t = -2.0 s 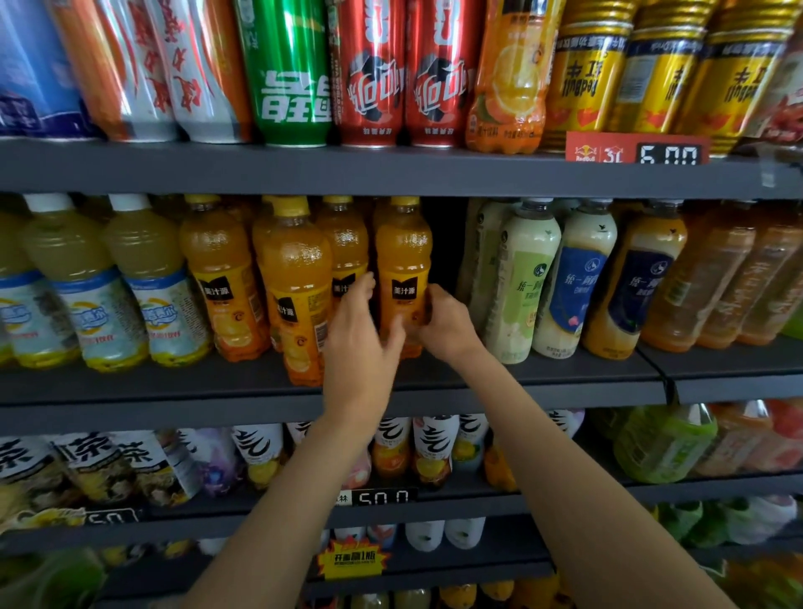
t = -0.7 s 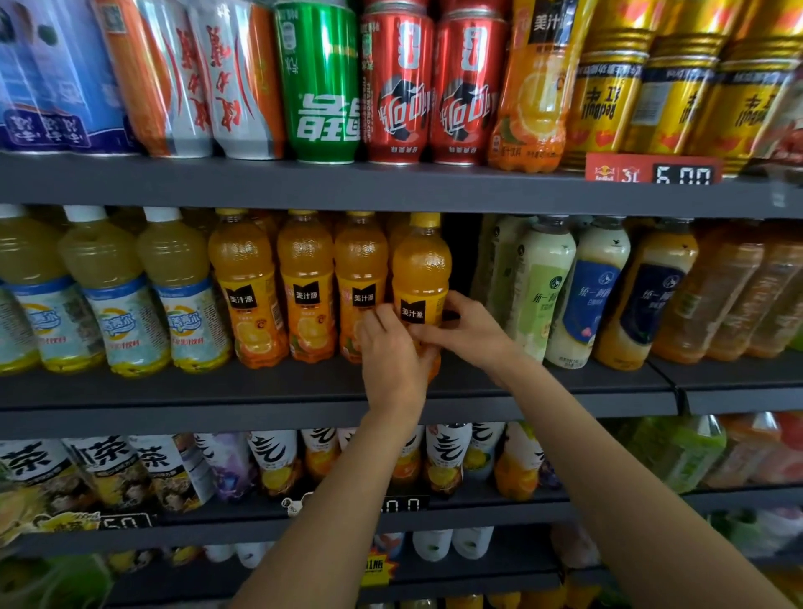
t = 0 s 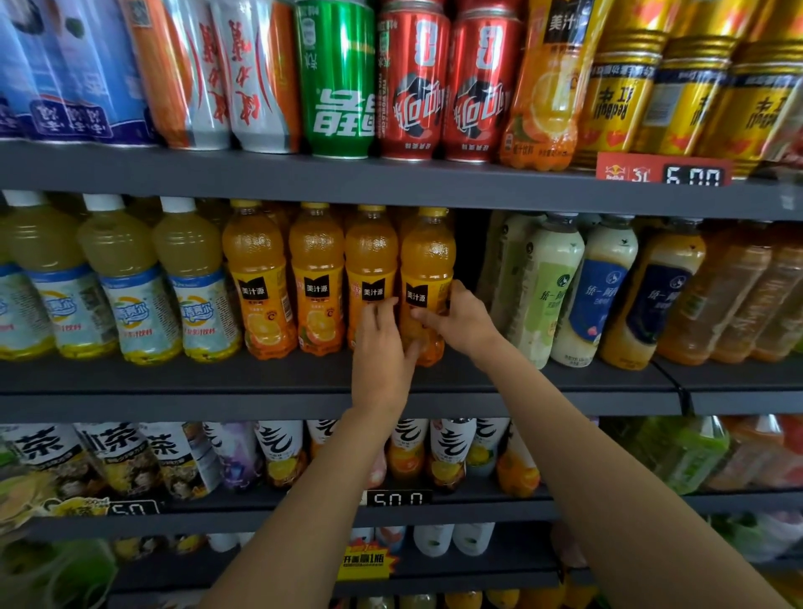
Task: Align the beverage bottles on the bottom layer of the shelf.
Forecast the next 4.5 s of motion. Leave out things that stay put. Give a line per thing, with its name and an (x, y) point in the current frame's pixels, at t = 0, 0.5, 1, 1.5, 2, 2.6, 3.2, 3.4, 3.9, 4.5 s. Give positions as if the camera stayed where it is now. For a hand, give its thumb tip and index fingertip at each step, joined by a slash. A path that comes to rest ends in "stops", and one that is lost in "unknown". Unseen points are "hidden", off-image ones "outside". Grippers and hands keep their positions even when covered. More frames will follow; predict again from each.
left hand: (417, 337)/(392, 297) (382, 320)/(343, 290) (394, 323)/(343, 295) (389, 330)/(344, 299) (378, 334)/(347, 308) (420, 296)/(415, 241) (339, 351)/(309, 314) (269, 339)/(224, 318) (282, 331)/(225, 276) (283, 329)/(235, 281)
right hand: (412, 307)/(432, 287) (414, 331)/(432, 304) (411, 332)/(445, 315) (406, 330)/(437, 318) (405, 330)/(437, 313) (440, 291)/(447, 272) (421, 297)/(441, 266) (357, 296)/(372, 278) (294, 323)/(337, 324) (295, 327)/(346, 328)

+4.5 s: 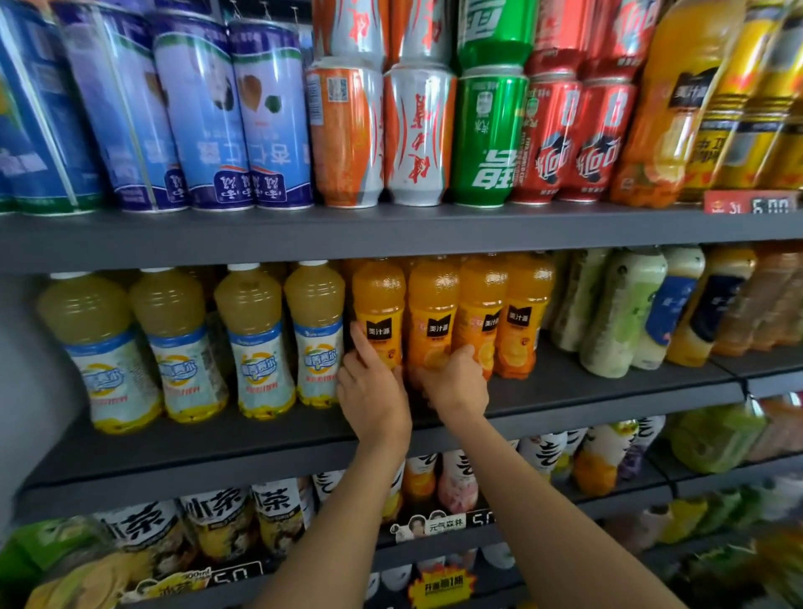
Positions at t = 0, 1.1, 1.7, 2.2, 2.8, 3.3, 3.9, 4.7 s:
orange juice bottle with yellow cap: (523, 314) (517, 304) (516, 309) (499, 327) stops
orange juice bottle with yellow cap: (432, 321) (445, 312) stops
orange juice bottle with yellow cap: hidden hidden hidden (508, 296) (533, 291) (516, 293) (500, 296) (500, 296)
left hand: (397, 366)/(348, 325) (541, 342)/(498, 323) (524, 346)/(501, 326) (532, 337)/(473, 313) (531, 338)/(471, 315) (532, 338)/(473, 319) stops
right hand: (409, 363)/(453, 358) (603, 342)/(634, 334) (518, 335)/(525, 312) (520, 317)/(526, 294) (526, 309)/(548, 295) (510, 308)/(531, 299) (508, 295)/(502, 291) (511, 299)/(507, 292)

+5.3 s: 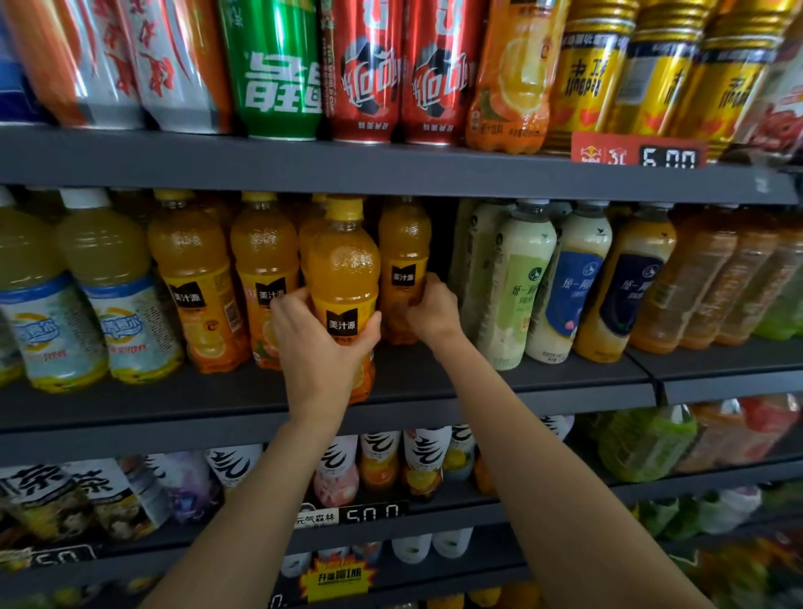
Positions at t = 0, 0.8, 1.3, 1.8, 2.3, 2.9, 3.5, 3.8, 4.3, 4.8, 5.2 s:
orange juice bottle with yellow cap: (344, 299) (405, 285) (411, 284) (408, 282) stops
orange juice bottle with yellow cap: (311, 245) (311, 245) (329, 281) (344, 282) (318, 288) (289, 296) (314, 291) (348, 279) stops
orange juice bottle with yellow cap: (403, 270) (384, 241) (384, 241) (384, 241) (384, 241) (384, 241) (384, 241) hidden hidden hidden hidden
orange juice bottle with yellow cap: (378, 247) (378, 247) (378, 247) (378, 247) (360, 252) (342, 256) (350, 252) hidden hidden hidden hidden
left hand: (375, 313)/(312, 295) (433, 288)/(371, 271) (351, 335)/(301, 314) (360, 330)/(318, 310) (336, 352)/(292, 323) (316, 364)/(265, 339) (328, 358)/(284, 326) (361, 330)/(318, 309) (302, 331)/(241, 320) (296, 331)/(235, 315) (237, 330)/(173, 323)
right hand: (388, 298)/(411, 280) (405, 339)/(410, 304) (391, 342)/(419, 305) (391, 344)/(424, 312) (350, 318)/(349, 291) (346, 296)/(353, 288) (357, 332)/(349, 303) (378, 327)/(379, 313) (334, 334)/(368, 326) (324, 323)/(357, 314) (274, 334)/(310, 320)

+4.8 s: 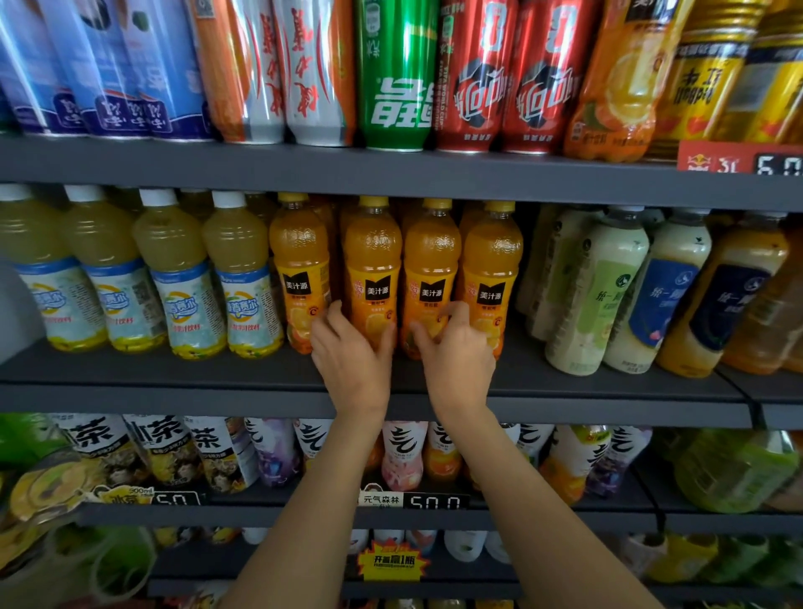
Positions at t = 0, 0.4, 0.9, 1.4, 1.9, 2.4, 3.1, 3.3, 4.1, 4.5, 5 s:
amber jasmine honey tea bottle: (789, 300) (789, 300) (789, 300) (789, 300) (789, 300) (789, 300) (789, 300) (789, 300) (789, 300) (783, 288) (758, 293)
left hand: (384, 322)/(333, 303) (331, 318)/(280, 308) (333, 323)/(281, 309) (384, 342)/(333, 314) (386, 336)/(345, 314) (379, 328)/(337, 301) (595, 360)/(558, 307) (584, 350)/(551, 308) (739, 346)/(741, 313) (796, 329)/(729, 304) (778, 330)/(724, 305)
right hand: (412, 315)/(441, 310) (366, 323)/(397, 312) (346, 321)/(390, 308) (411, 336)/(441, 337) (462, 304)/(495, 303) (460, 338)/(502, 319) (590, 323)/(605, 339) (585, 318)/(599, 332) outside outside outside

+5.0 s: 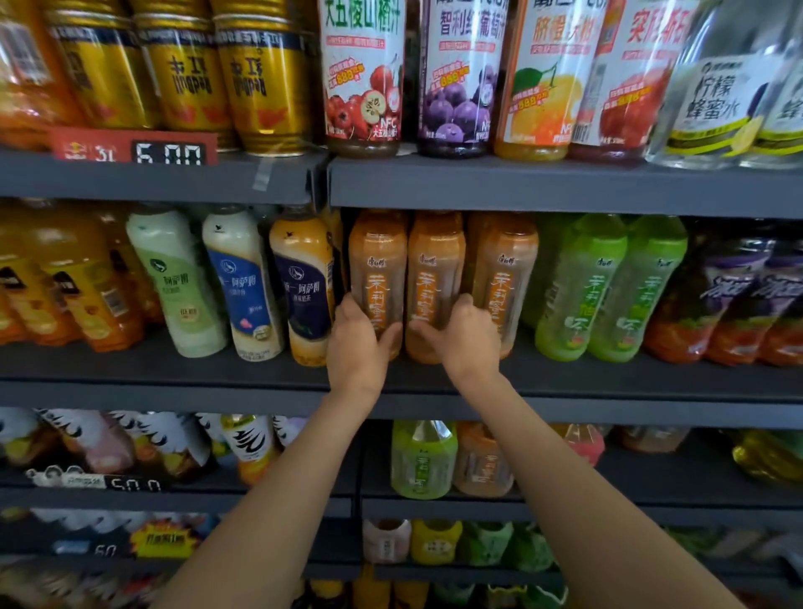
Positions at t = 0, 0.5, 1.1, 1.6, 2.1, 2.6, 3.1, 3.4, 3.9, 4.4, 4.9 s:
amber jasmine honey tea bottle: (434, 286) (431, 287) (431, 287) (431, 287) (431, 287) (431, 287) (428, 287) (438, 288) (440, 305) stops
amber jasmine honey tea bottle: (504, 284) (500, 287) (487, 290) (487, 290) (487, 290) (483, 288) (489, 288) (492, 289) (496, 296) stops
green jasmine tea bottle: (637, 289) (637, 289) (637, 289) (649, 290) (678, 292) (745, 307) stops
left hand: (395, 320)/(353, 294) (416, 332)/(383, 297) (462, 327)/(438, 294) (595, 332)/(534, 287) (584, 334)/(536, 301) (486, 338)/(456, 311) (446, 321)/(399, 301) (459, 324)/(409, 307) (501, 167)/(481, 131) (484, 108)/outside (484, 59)/outside
right hand: (412, 316)/(452, 309) (476, 314)/(531, 298) (513, 309)/(542, 304) (614, 328)/(644, 313) (599, 333)/(636, 322) (504, 323)/(521, 300) (471, 324)/(500, 300) (471, 323)/(501, 304) (561, 126)/(562, 140) (534, 96)/outside (527, 58)/outside

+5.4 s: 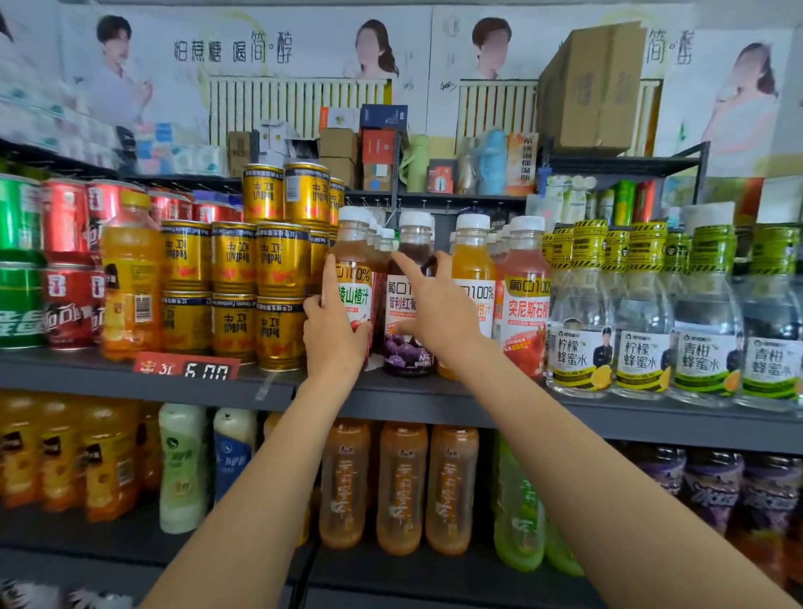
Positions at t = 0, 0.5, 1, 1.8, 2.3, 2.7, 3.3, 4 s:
left hand: (363, 321)/(322, 254) (362, 322)/(320, 259) (371, 325)/(330, 262) (484, 343)/(457, 270) (474, 342)/(454, 276) (619, 493)/(631, 455) outside outside
right hand: (400, 324)/(396, 247) (385, 332)/(401, 244) (382, 334)/(400, 243) (513, 333)/(504, 252) (508, 331)/(506, 254) (741, 400)/(740, 377) outside outside

